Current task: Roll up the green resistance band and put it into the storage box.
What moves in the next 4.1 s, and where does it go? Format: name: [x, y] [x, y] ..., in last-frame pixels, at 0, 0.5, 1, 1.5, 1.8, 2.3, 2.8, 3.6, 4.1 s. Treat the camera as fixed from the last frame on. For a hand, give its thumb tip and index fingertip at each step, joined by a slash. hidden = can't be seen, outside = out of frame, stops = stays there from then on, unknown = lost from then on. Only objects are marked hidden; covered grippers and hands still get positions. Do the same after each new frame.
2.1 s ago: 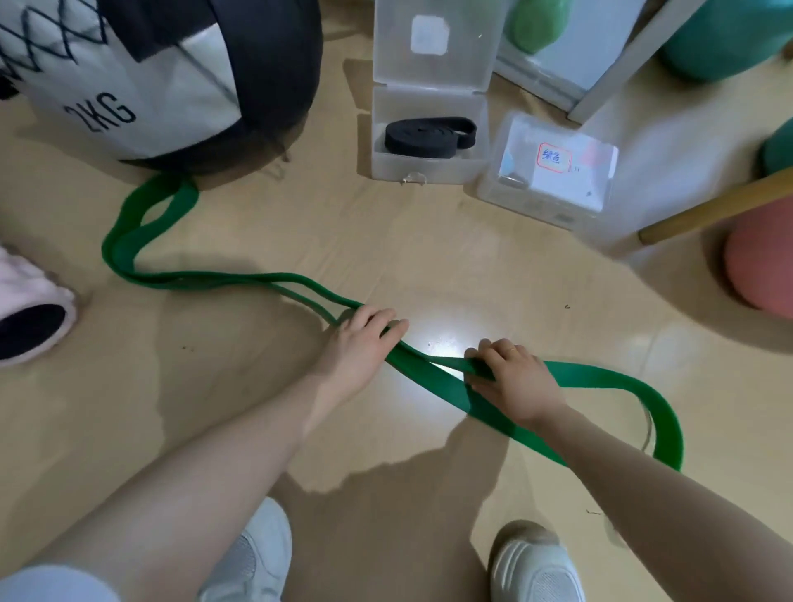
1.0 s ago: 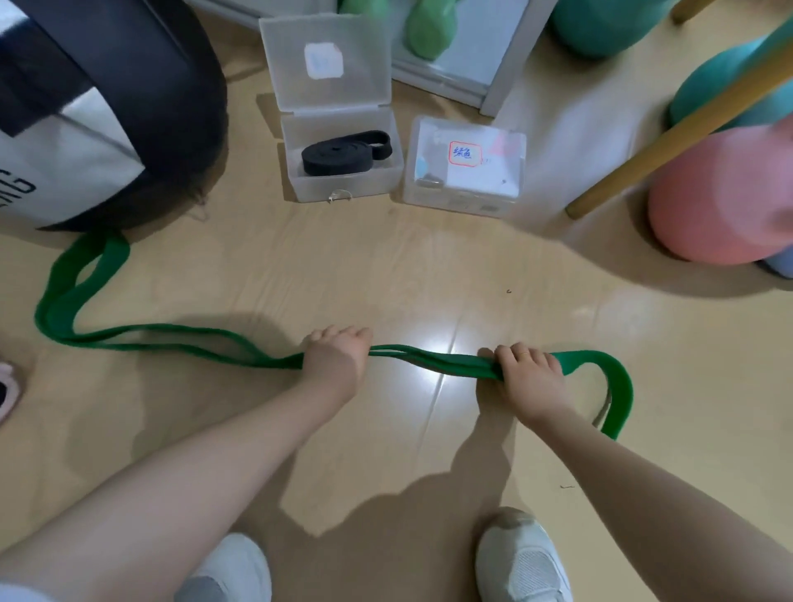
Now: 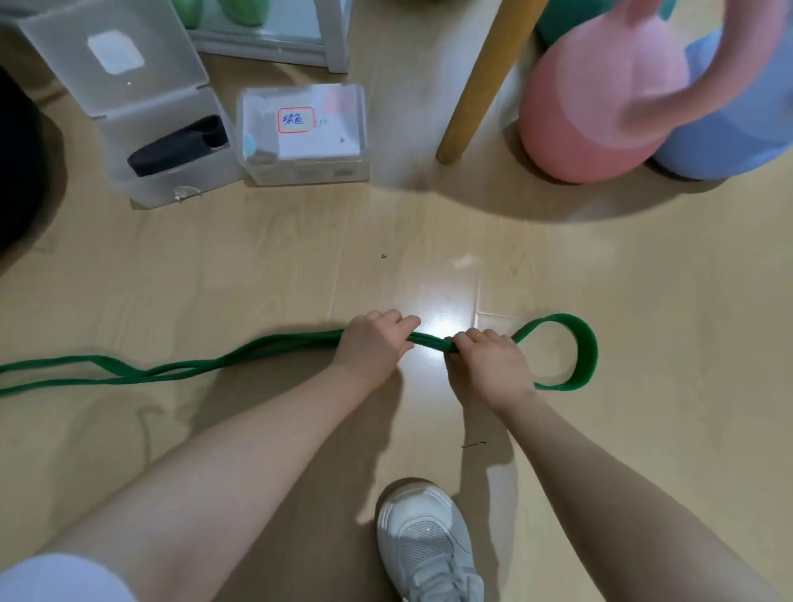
green resistance band: [325, 338] [340, 336] [288, 218] [234, 254] [205, 293] [198, 320] [182, 314] [147, 315] [126, 320]
left hand: [390, 369]/[395, 350] [412, 326]/[419, 318] [343, 223]/[356, 206] [334, 324]/[334, 315] [229, 359]/[234, 340] [85, 416]/[79, 391] [10, 362]/[0, 336] [15, 351]/[5, 336] [68, 295]/[58, 254]
right hand: [458, 373]/[467, 368] [553, 354]/[555, 326] [488, 311]/[490, 333] [432, 313]/[434, 305] [287, 321]/[277, 304] [159, 364]/[160, 349] [133, 405]/[157, 348] outside/[33, 281] [28, 278]/outside

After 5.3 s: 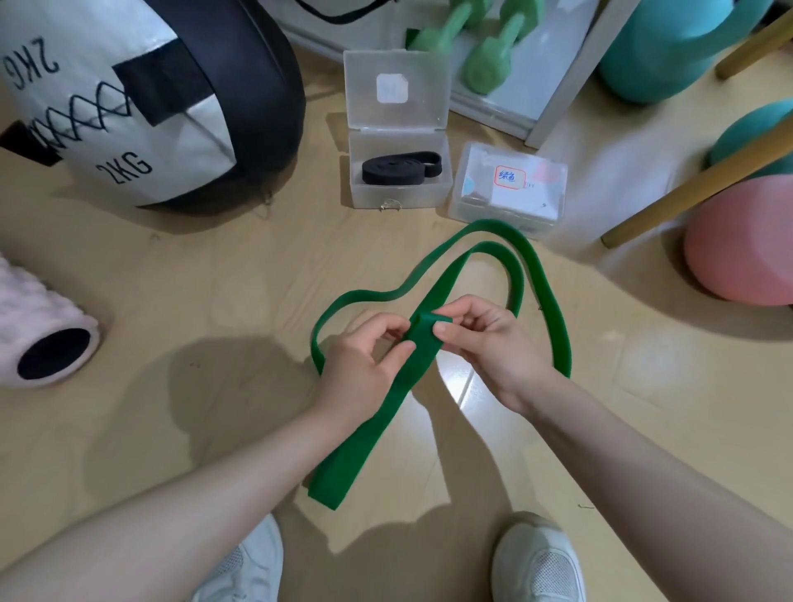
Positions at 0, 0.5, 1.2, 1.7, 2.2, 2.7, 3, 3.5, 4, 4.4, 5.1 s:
green resistance band: [421, 341] [421, 348] [420, 355] [419, 365] [424, 349] [425, 353] [418, 354] [418, 357] [421, 358] [416, 355] [423, 351]
left hand: [410, 342]/[414, 331] [416, 329]/[419, 322] [416, 344]/[420, 343] [414, 347]/[419, 347] [420, 326]/[430, 323] [422, 336]/[421, 333] [422, 328]/[419, 327] [417, 344]/[417, 329] [423, 348]/[419, 313] [417, 346]/[418, 340] [436, 357]/[426, 335]
right hand: [432, 328]/[431, 322] [433, 324]/[424, 316] [434, 334]/[426, 337] [426, 350]/[415, 351] [434, 329]/[427, 316] [437, 341]/[427, 334] [435, 338]/[423, 334] [424, 342]/[426, 333] [428, 342]/[435, 336] [413, 361]/[420, 338] [434, 340]/[398, 338]

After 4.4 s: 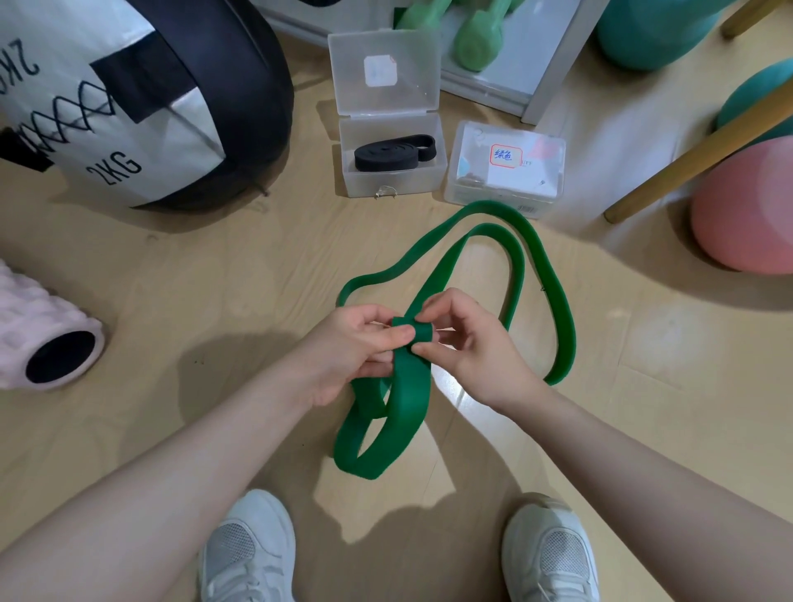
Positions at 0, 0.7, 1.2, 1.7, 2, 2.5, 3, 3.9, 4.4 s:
green resistance band: [415, 341] [421, 336] [427, 344] [412, 350] [423, 358] [419, 358] [428, 321] [420, 343] [418, 353]
left hand: [414, 331]/[416, 325] [433, 342]/[422, 320] [425, 358]/[434, 328] [409, 340]/[407, 313] [409, 377]/[419, 350] [412, 370]/[413, 356] [432, 324]/[424, 303] [396, 351]/[428, 294] [431, 359]/[431, 349]
right hand: [411, 347]/[416, 323] [431, 325]/[395, 325] [437, 341]/[401, 348] [404, 385]/[408, 341] [422, 386]/[398, 321] [415, 366]/[398, 342] [431, 326]/[419, 302] [401, 367]/[403, 357] [426, 367]/[408, 340]

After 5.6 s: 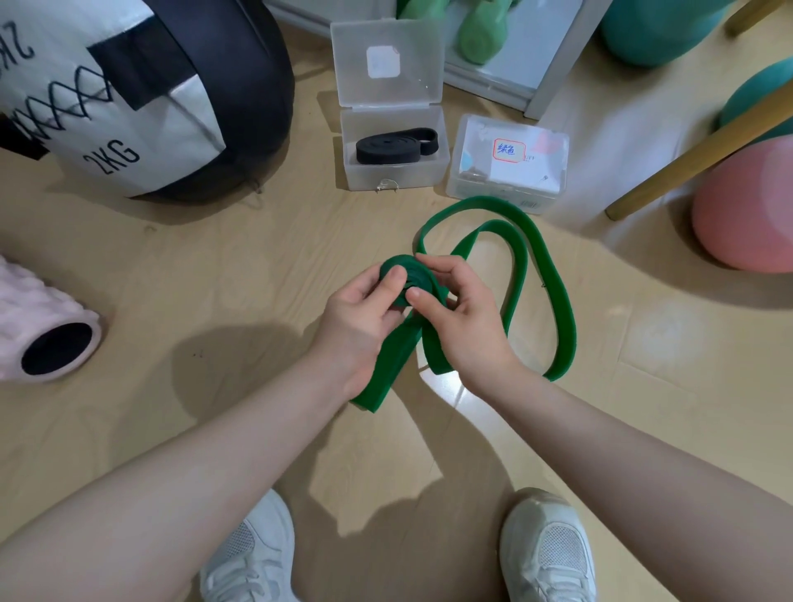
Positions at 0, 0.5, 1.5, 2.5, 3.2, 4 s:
green resistance band: [415, 292] [377, 171] [369, 48] [440, 123] outside outside
left hand: [404, 273]/[421, 270] [377, 136]/[388, 111] [354, 30]/outside [438, 93]/[434, 47] outside outside
right hand: [409, 290]/[411, 261] [373, 151]/[353, 81] [400, 53]/[383, 5] [445, 83]/outside [425, 93]/outside outside

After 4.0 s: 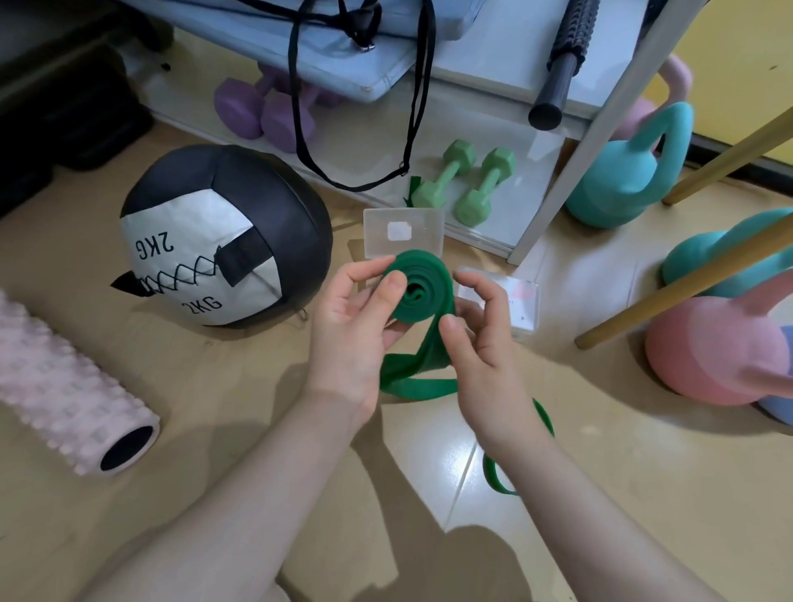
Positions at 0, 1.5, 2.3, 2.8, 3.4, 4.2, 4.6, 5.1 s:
green resistance band: [420, 294] [431, 318] [424, 308] [435, 328] [432, 392] [431, 324] [430, 373] [409, 326]
left hand: [402, 274]/[402, 262] [422, 306]/[428, 277] [411, 294]/[426, 270] [418, 313]/[435, 300] [429, 377]/[438, 353] [411, 313]/[424, 283] [435, 373]/[439, 334] [396, 318]/[407, 282]
right hand: [441, 319]/[442, 278] [429, 337]/[444, 290] [438, 330]/[451, 291] [435, 341]/[448, 294] [436, 385]/[450, 324] [436, 338]/[445, 277] [427, 375]/[408, 316] [434, 339]/[416, 283]

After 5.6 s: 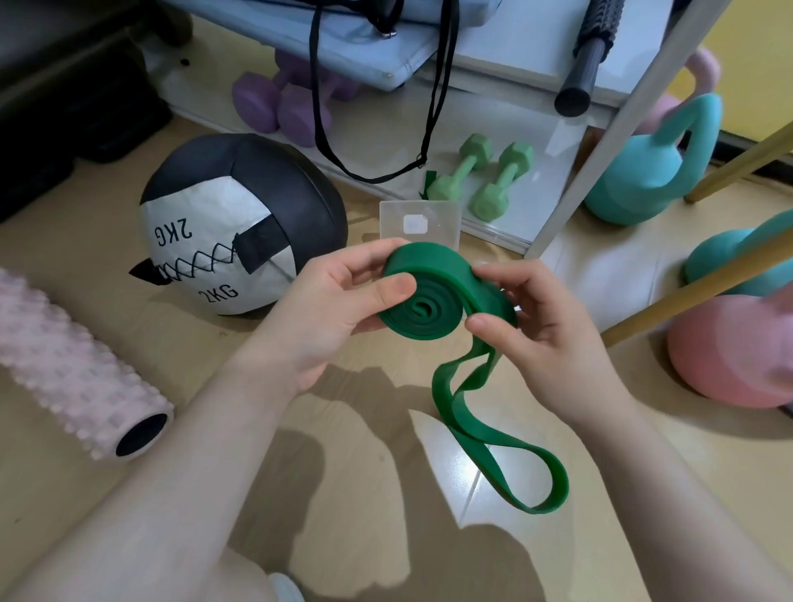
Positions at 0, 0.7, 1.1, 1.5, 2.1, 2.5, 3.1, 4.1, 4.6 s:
green resistance band: [431, 298] [456, 308] [453, 380] [453, 368] [446, 311] [448, 334] [441, 369] [438, 290] [468, 316]
left hand: [413, 287]/[426, 247] [435, 300]/[443, 272] [456, 386]/[449, 347] [458, 358]/[458, 329] [431, 290]/[436, 274] [441, 330]/[434, 292] [456, 357]/[467, 326] [422, 265]/[435, 243] [444, 305]/[454, 280]
right hand: [469, 319]/[472, 276] [462, 322]/[471, 261] [455, 368]/[425, 325] [463, 368]/[483, 318] [462, 317]/[492, 300] [468, 338]/[481, 311] [444, 356]/[459, 321] [473, 304]/[480, 281] [488, 311]/[492, 278]

